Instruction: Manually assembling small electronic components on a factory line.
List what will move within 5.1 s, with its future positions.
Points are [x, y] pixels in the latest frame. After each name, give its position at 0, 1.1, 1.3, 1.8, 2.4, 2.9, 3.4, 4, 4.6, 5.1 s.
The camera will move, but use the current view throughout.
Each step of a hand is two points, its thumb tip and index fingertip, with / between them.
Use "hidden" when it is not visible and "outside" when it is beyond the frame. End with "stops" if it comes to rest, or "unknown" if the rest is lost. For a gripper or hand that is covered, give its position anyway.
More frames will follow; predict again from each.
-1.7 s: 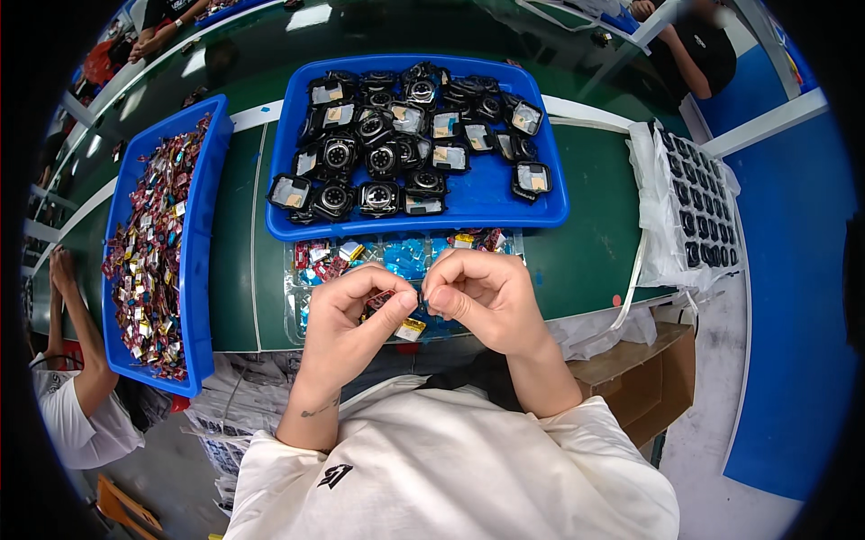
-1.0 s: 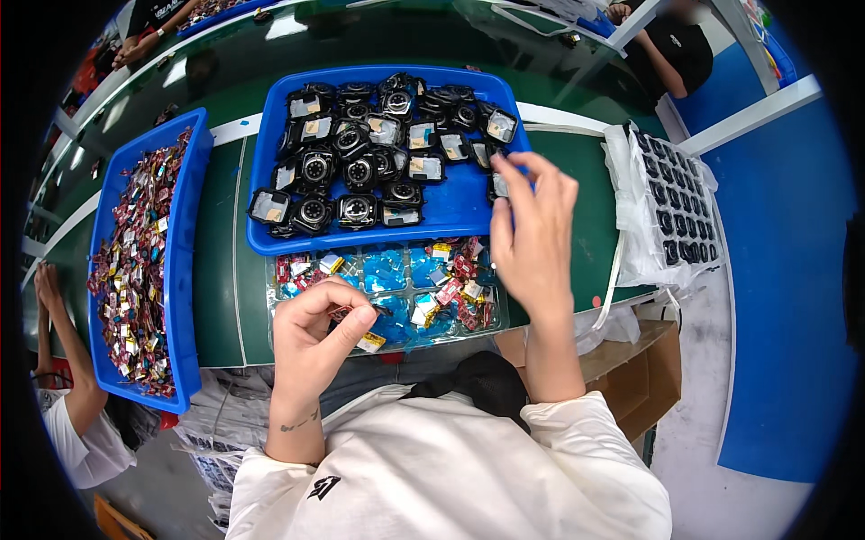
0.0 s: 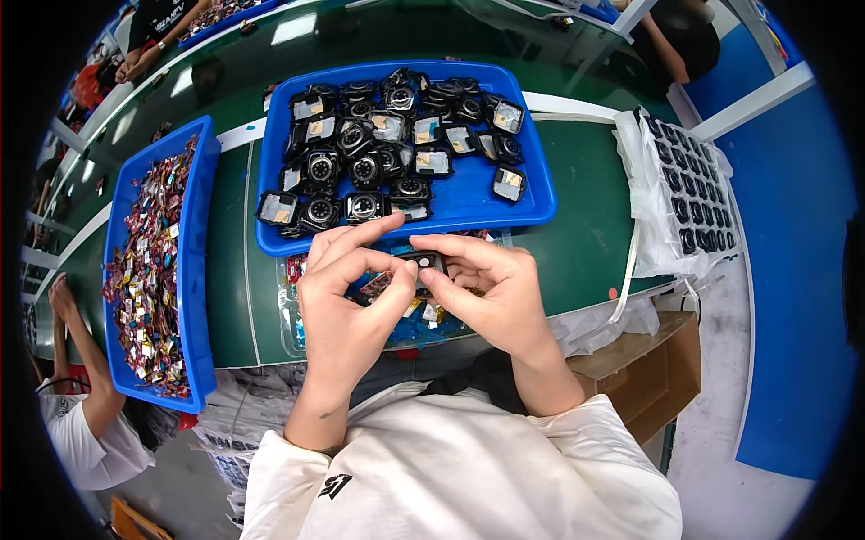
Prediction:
black smartwatch case: [424, 265] [439, 268] [434, 271] [444, 278] [520, 58] [540, 74] [515, 75] stops
red circuit board with battery: [383, 285] [420, 275] [417, 274] [442, 294] [510, 61] [537, 74] [515, 75] stops
red circuit board with battery: hidden hidden hidden hidden hidden [326, 277] [334, 282] [411, 263] [409, 282] [410, 278]
left hand: [407, 270]/[402, 268] [410, 284]/[408, 282] [409, 281]/[405, 277] [427, 297]/[411, 287] [378, 283]/[370, 263] [335, 282]/[321, 263] [364, 267]/[357, 265] [399, 286]/[378, 260] [401, 301]/[390, 266] [393, 303]/[382, 295]
right hand: [427, 275]/[418, 241] [437, 267]/[436, 245] [432, 273]/[435, 252] [445, 289]/[441, 269] [524, 61]/[526, 60] [548, 70]/[555, 74] [509, 151]/[504, 136] [414, 272]/[423, 250] [418, 278]/[408, 259] [423, 274]/[410, 252]

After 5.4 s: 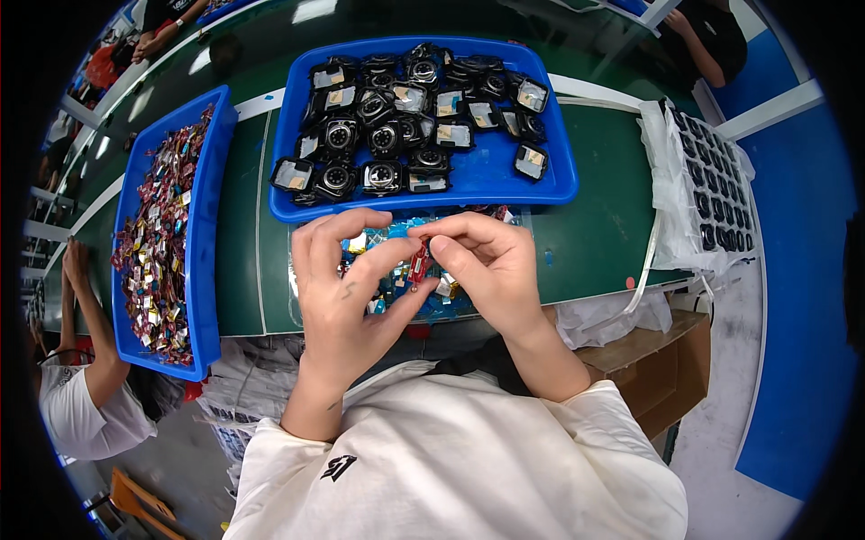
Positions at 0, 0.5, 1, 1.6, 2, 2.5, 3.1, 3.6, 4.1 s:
black smartwatch case: [428, 181] [428, 181] [428, 181] [428, 181] [428, 181] [428, 181] [421, 181] [460, 175] [409, 230]
red circuit board with battery: [419, 262] [387, 262] [384, 256] [384, 271] [375, 272] [385, 285] [359, 282] [365, 277] [372, 256]
left hand: [418, 279]/[405, 243] [401, 273]/[388, 262] [392, 262]/[362, 247] [399, 267]/[393, 257] [400, 265]/[394, 256] [411, 291]/[412, 288] [384, 291]/[382, 283] [405, 274]/[399, 261] [406, 251]/[402, 243]
right hand: [435, 241]/[418, 232] [423, 260]/[414, 253] [419, 268]/[418, 250] [434, 256]/[424, 239] [431, 277]/[431, 268] [438, 301]/[443, 291] [436, 196]/[426, 165] [473, 184]/[465, 134] [473, 196]/[469, 155]

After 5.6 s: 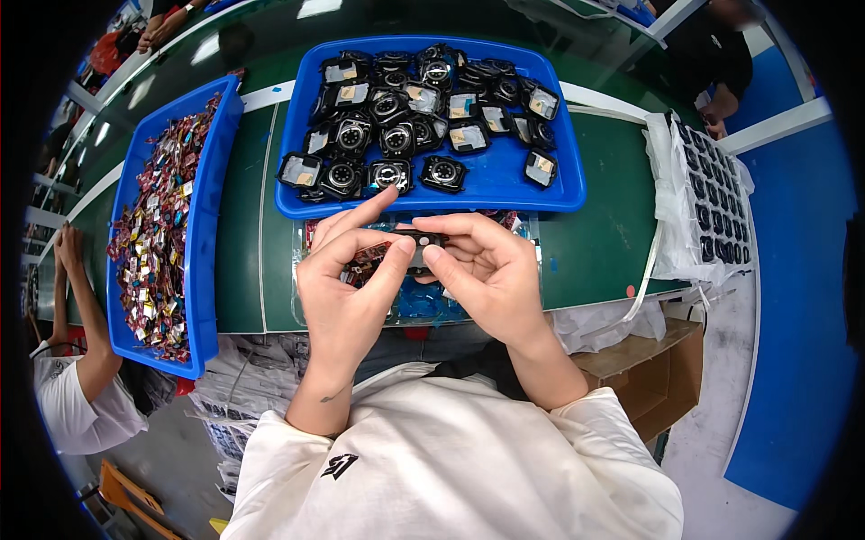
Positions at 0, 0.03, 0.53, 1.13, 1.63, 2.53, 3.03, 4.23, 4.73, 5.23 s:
black smartwatch case: [422, 247] [422, 247] [436, 243] [440, 253] [446, 263] [553, 59] [546, 53] hidden hidden hidden
red circuit board with battery: [372, 256] [372, 256] [403, 248] [423, 256] [440, 277] [550, 60] [546, 53] hidden hidden hidden
red circuit board with battery: hidden hidden hidden hidden hidden hidden [347, 236] [407, 275] [406, 275] [386, 288]
left hand: [403, 244]/[402, 238] [403, 245]/[403, 239] [411, 257]/[403, 239] [420, 270]/[414, 263] [431, 277]/[416, 263] [345, 245]/[338, 242] [342, 246]/[329, 231] [386, 285]/[379, 278] [422, 289]/[413, 264] [421, 289]/[419, 279]
right hand: [428, 253]/[416, 219] [428, 251]/[418, 219] [444, 234]/[443, 215] [437, 250]/[448, 237] [446, 267]/[448, 242] [567, 55]/[574, 60] [584, 69]/[575, 72] [430, 274]/[432, 269] [451, 261]/[441, 241] [439, 297]/[446, 295]

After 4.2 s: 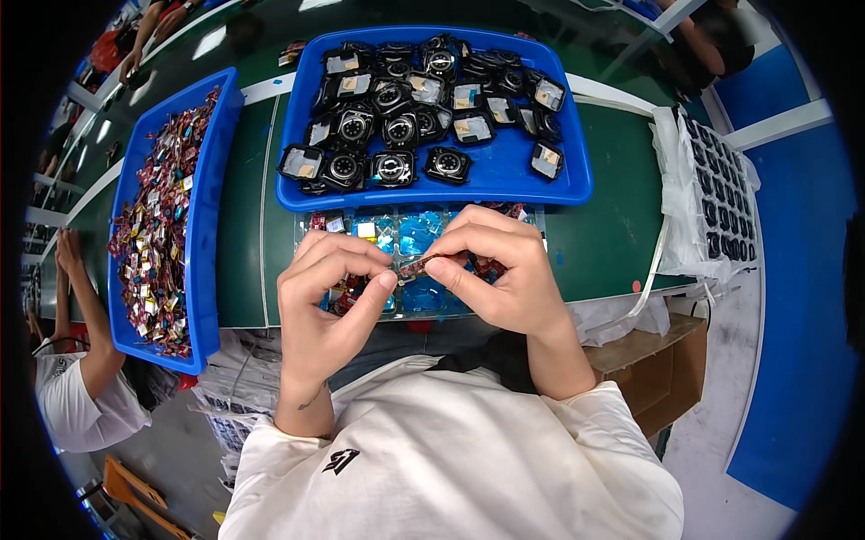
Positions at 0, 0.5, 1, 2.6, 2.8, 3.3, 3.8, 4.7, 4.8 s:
black smartwatch case: [546, 161] [546, 161] [546, 161] [440, 241] [438, 242] [440, 237] [473, 234] [504, 127] [546, 56]
red circuit board with battery: [411, 269] [409, 270] [382, 282] [386, 263] [386, 259] [398, 256] [450, 244] [489, 129] [536, 57]
left hand: [390, 278]/[382, 271] [426, 282]/[417, 257] [425, 283]/[424, 273] [427, 249]/[426, 242] [423, 247]/[424, 240] [427, 245]/[425, 235] [425, 266]/[422, 261] [418, 257]/[397, 244] [409, 260]/[395, 245]
right hand: [434, 267]/[436, 262] [456, 254]/[445, 234] [443, 291]/[451, 289] [447, 248]/[437, 210] [441, 247]/[433, 215] [444, 238]/[436, 214] [456, 230]/[466, 211] [512, 125]/[510, 104] [553, 51]/[554, 43]

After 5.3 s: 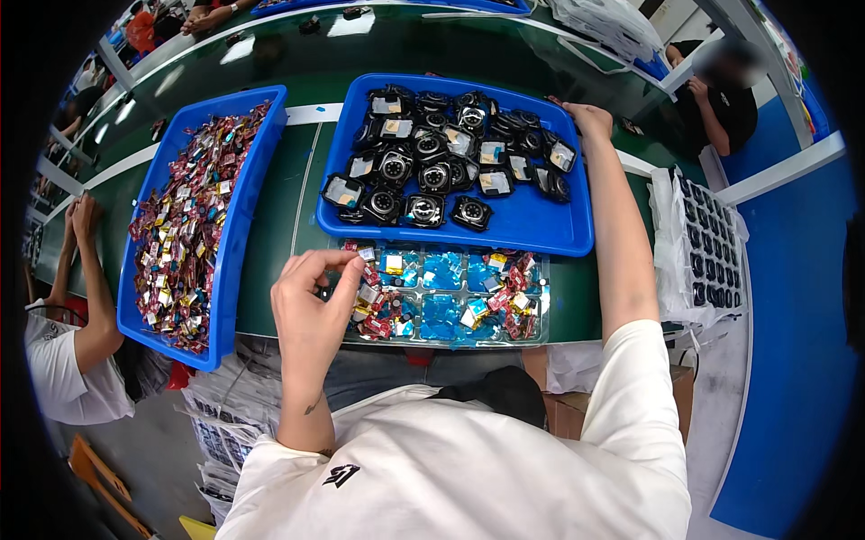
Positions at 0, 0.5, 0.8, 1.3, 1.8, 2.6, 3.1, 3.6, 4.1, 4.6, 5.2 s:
black smartwatch case: [562, 104] [619, 128] stops
black smartwatch case: [495, 182] [495, 182] [495, 182] [495, 182] [495, 182] [495, 182] [495, 182] [495, 182] [495, 183] [526, 211] [451, 277]
red circuit board with battery: [556, 100] [622, 130] stops
red circuit board with battery: [355, 254] [380, 274] [423, 297] [451, 286] [443, 294] [410, 309] [408, 317] [386, 302] [389, 307] [396, 310] [401, 293]
red circuit board with battery: hidden hidden [378, 292] [386, 311] [385, 316] [387, 321] [388, 325] [370, 317] [375, 321] [379, 325] [387, 305]
left hand: [360, 266]/[353, 261] [394, 278]/[386, 263] [416, 271]/[397, 266] [439, 307]/[415, 271] [434, 299]/[427, 293] [437, 312]/[434, 305] [437, 316]/[436, 307] [412, 297]/[409, 290] [418, 302]/[414, 296] [427, 311]/[422, 306] [433, 280]/[428, 279]
right hand: [566, 107]/[568, 110] [572, 193]/[568, 179] [464, 301]/[465, 275] [465, 283]/[467, 254] [464, 286]/[458, 264] [463, 309]/[457, 288] [453, 317]/[453, 312] [458, 304]/[470, 303] [504, 188]/[500, 159] [516, 212]/[514, 176] [454, 285]/[460, 254]

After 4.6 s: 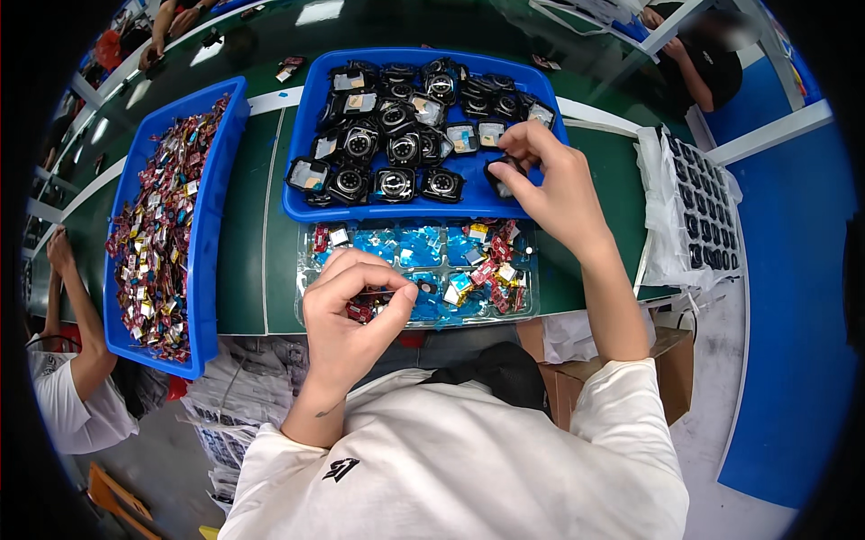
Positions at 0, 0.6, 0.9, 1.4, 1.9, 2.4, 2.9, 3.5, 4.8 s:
black smartwatch case: [507, 177] [436, 253] [432, 252] [455, 250] [449, 262] [456, 265] [555, 134] [605, 91] [597, 88]
red circuit board with battery: [374, 294] [389, 273] [388, 271] [433, 257] [439, 265] [443, 261] [548, 133] [602, 90] [597, 89]
red circuit board with battery: [358, 312] [364, 290] [363, 288] [369, 303] [369, 299] [369, 295] [366, 302] [360, 299] [411, 295]
left hand: [408, 292]/[401, 288] [411, 259]/[405, 258] [411, 255]/[406, 258] [414, 272]/[407, 257] [416, 279]/[409, 274] [420, 274]/[404, 264] [413, 282]/[406, 278] [393, 272]/[388, 270] [398, 296]/[403, 285]
right hand: [497, 179]/[491, 141] [433, 262]/[437, 228] [430, 261]/[437, 231] [450, 245]/[464, 220] [436, 263]/[444, 246] [437, 272]/[445, 247] [561, 129]/[563, 120] [614, 94]/[616, 103] [429, 292]/[435, 282]

